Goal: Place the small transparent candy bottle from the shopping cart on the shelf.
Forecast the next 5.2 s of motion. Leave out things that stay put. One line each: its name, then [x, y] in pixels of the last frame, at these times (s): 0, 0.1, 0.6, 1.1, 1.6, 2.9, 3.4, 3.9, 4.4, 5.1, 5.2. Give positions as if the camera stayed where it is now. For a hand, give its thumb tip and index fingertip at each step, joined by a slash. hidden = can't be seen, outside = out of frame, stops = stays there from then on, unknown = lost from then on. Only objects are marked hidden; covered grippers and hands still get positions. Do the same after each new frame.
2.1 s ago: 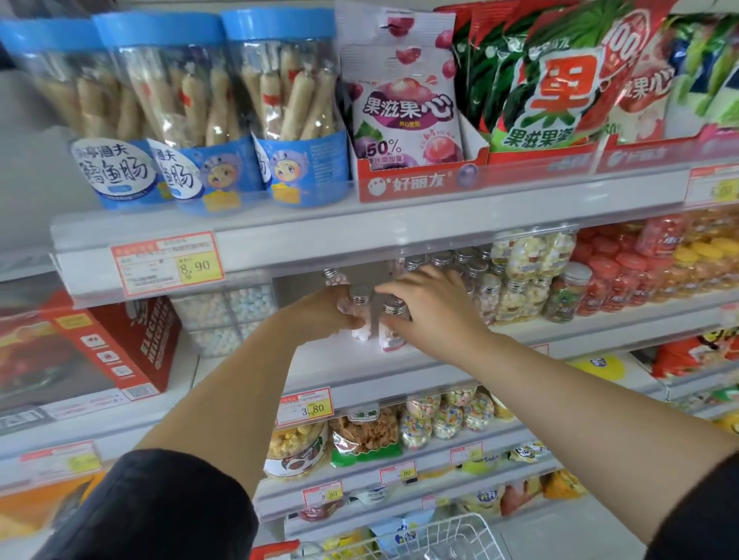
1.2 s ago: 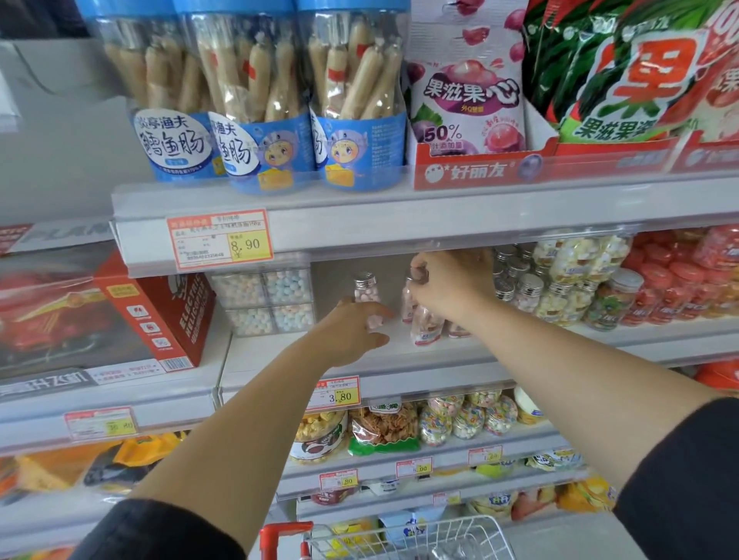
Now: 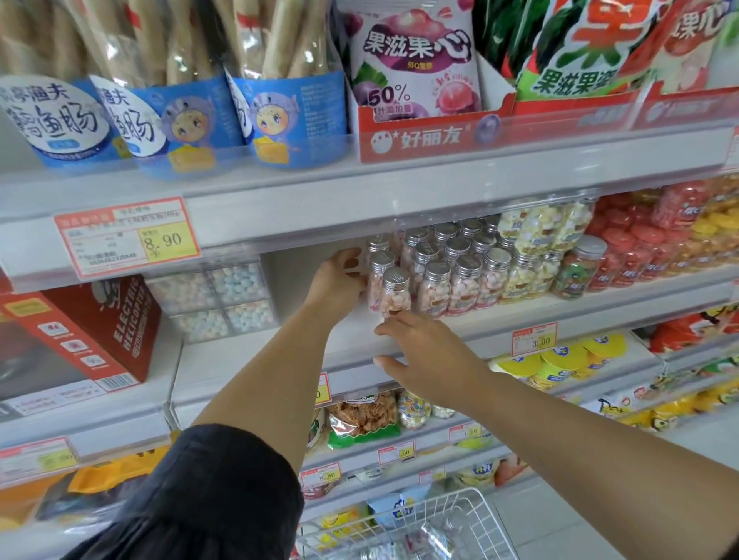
small clear bottle of pink candy: [379, 277] [379, 277] [382, 268] [380, 258] [380, 250] [384, 248] [381, 247] [381, 247] [381, 247] hidden hidden
small clear bottle of pink candy: [394, 294] [394, 294] [394, 294] [404, 277] [397, 266] [394, 276] [396, 269] [395, 271] [388, 263] stops
left hand: [361, 285]/[363, 258] [348, 289]/[350, 259] [374, 287]/[387, 286] [373, 270]/[381, 272] [368, 267]/[375, 259] [376, 272]/[376, 259] [409, 286]/[384, 267] [402, 285]/[380, 269] [398, 389]/[407, 366] outside outside
right hand: [377, 355]/[375, 325] [376, 355]/[374, 324] [382, 354]/[386, 320] [376, 349]/[381, 313] [359, 350]/[371, 305] [408, 277]/[390, 257] [425, 264]/[414, 253] [421, 273]/[411, 245] [466, 397]/[453, 393] outside outside

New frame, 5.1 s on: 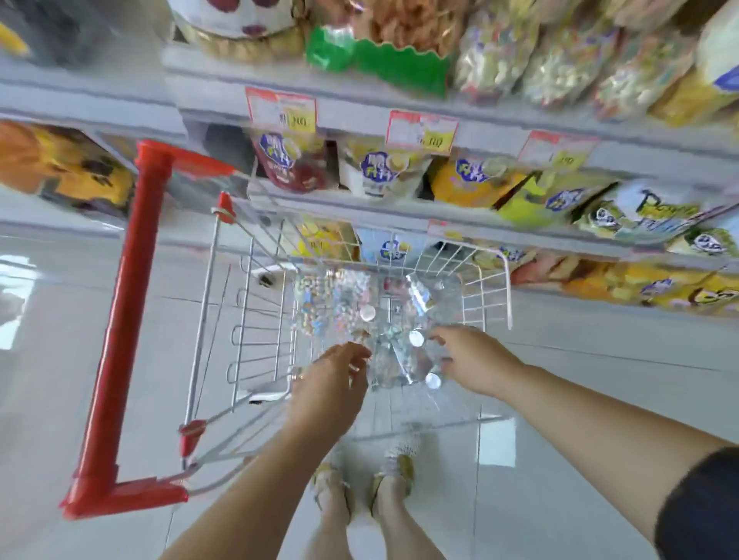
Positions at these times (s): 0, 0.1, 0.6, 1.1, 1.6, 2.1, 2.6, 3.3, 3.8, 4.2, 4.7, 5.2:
small clear bottle of pink candy: [418, 346] [418, 346] [429, 334] hidden hidden hidden hidden hidden hidden hidden hidden hidden
small clear bottle of pink candy: hidden hidden hidden hidden hidden hidden hidden hidden hidden [439, 287] [451, 283] [454, 292]
small clear bottle of pink candy: hidden hidden hidden hidden hidden hidden hidden hidden hidden hidden [412, 312] [414, 331]
small clear bottle of pink candy: hidden hidden hidden hidden hidden hidden hidden hidden hidden [393, 282] [397, 288] [395, 302]
left hand: [362, 369]/[371, 356] [362, 367]/[368, 353] [374, 358]/[380, 339] outside unknown
right hand: [442, 362]/[429, 344] [435, 360]/[418, 337] [425, 342]/[417, 317] unknown

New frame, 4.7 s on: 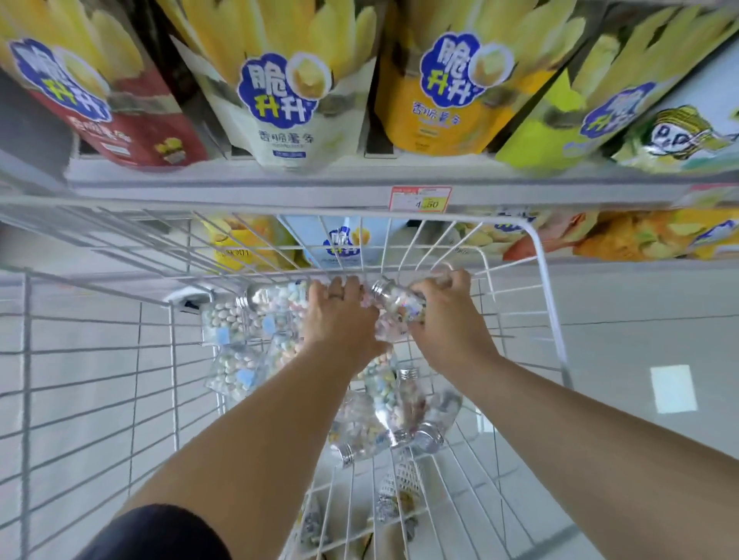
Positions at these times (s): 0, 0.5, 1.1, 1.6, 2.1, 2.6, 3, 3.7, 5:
small clear bottle of pink candy: [439, 279] [447, 299] hidden hidden hidden hidden hidden hidden hidden
small clear bottle of pink candy: [389, 328] [396, 365] hidden hidden hidden hidden hidden hidden hidden
small clear bottle of pink candy: [361, 297] [359, 326] hidden hidden hidden hidden hidden hidden hidden
left hand: [387, 341]/[371, 314] [386, 386]/[361, 356] unknown
right hand: [421, 323]/[417, 292] [447, 342]/[430, 307] unknown

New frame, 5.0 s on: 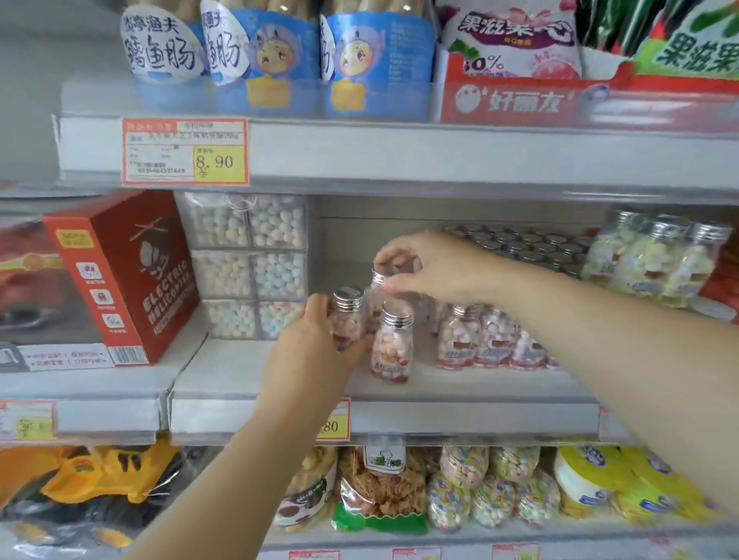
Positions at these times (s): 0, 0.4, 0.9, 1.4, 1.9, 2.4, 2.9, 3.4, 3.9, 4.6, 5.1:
small clear bottle of pink candy: [382, 289] [409, 231] [423, 256] hidden hidden hidden hidden hidden hidden hidden hidden
small clear bottle of pink candy: [393, 342] [393, 342] [393, 342] [393, 342] [393, 342] [393, 342] [394, 348] [389, 291] [411, 219] [422, 243] [418, 252]
small clear bottle of pink candy: [346, 319] [364, 300] [363, 287] [371, 280] [402, 229] [422, 252] hidden hidden hidden hidden hidden
left hand: [364, 336]/[335, 315] [364, 320]/[352, 311] [378, 321]/[369, 300] [375, 304]/[371, 287] [364, 312]/[358, 280] [366, 309]/[367, 286] [369, 306]/[371, 291] [360, 307]/[366, 290] [356, 303]/[365, 287] stops
right hand: [383, 284]/[376, 270] [425, 218]/[415, 208] [425, 245]/[421, 242] [368, 260]/[372, 255] [404, 218]/[404, 210] [428, 236]/[421, 232] [372, 304]/[370, 305] [375, 266]/[380, 261] [406, 204]/[412, 192] [423, 222]/[419, 219] [423, 227]/[434, 239]

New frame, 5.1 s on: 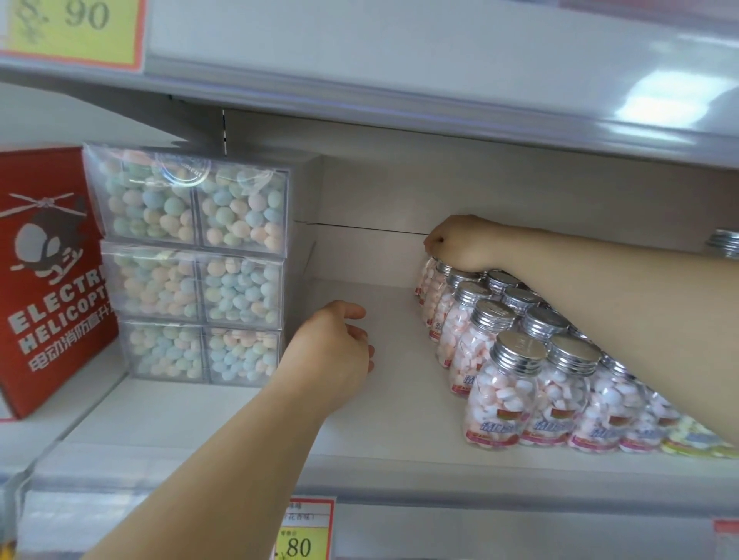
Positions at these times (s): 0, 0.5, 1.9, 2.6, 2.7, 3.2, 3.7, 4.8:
small clear bottle of pink candy: hidden hidden outside outside outside hidden outside [685, 312]
left hand: [351, 332]/[365, 314] [372, 368]/[405, 341] outside outside outside outside outside/[641, 360] [678, 337]/[629, 328]
right hand: [436, 244]/[451, 260] [464, 303]/[446, 314] outside outside outside outside outside outside

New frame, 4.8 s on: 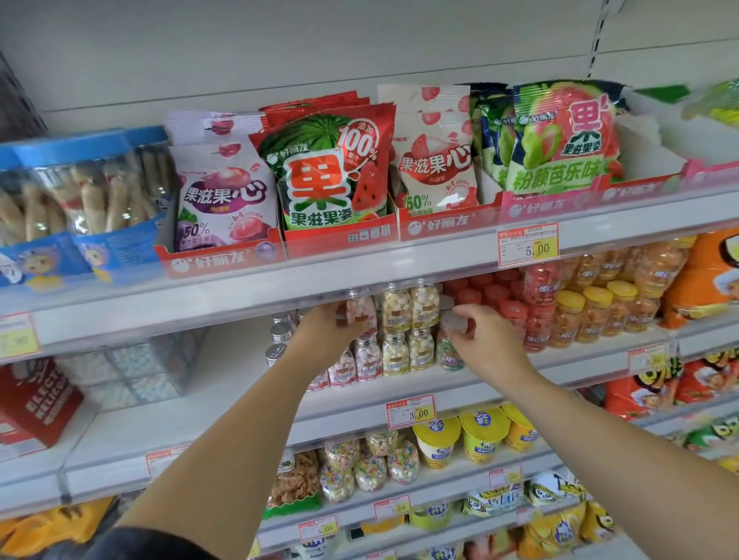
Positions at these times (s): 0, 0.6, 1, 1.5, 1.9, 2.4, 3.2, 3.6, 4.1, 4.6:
small clear bottle of multicolored candy: hidden hidden hidden hidden hidden outside outside outside [235, 409] [257, 381]
small clear bottle of pastel candy: hidden hidden hidden hidden hidden outside outside outside [151, 452] [187, 389]
left hand: [366, 323]/[357, 318] [367, 327]/[354, 308] [344, 334]/[336, 305] [279, 558]/[290, 534] outside outside outside outside [142, 445]/[142, 445] [189, 375]/[175, 385]
right hand: [450, 334]/[452, 311] [451, 334]/[450, 314] [454, 345]/[447, 326] [365, 541]/[359, 538] outside outside outside outside [243, 417]/[248, 388] [264, 367]/[244, 359]

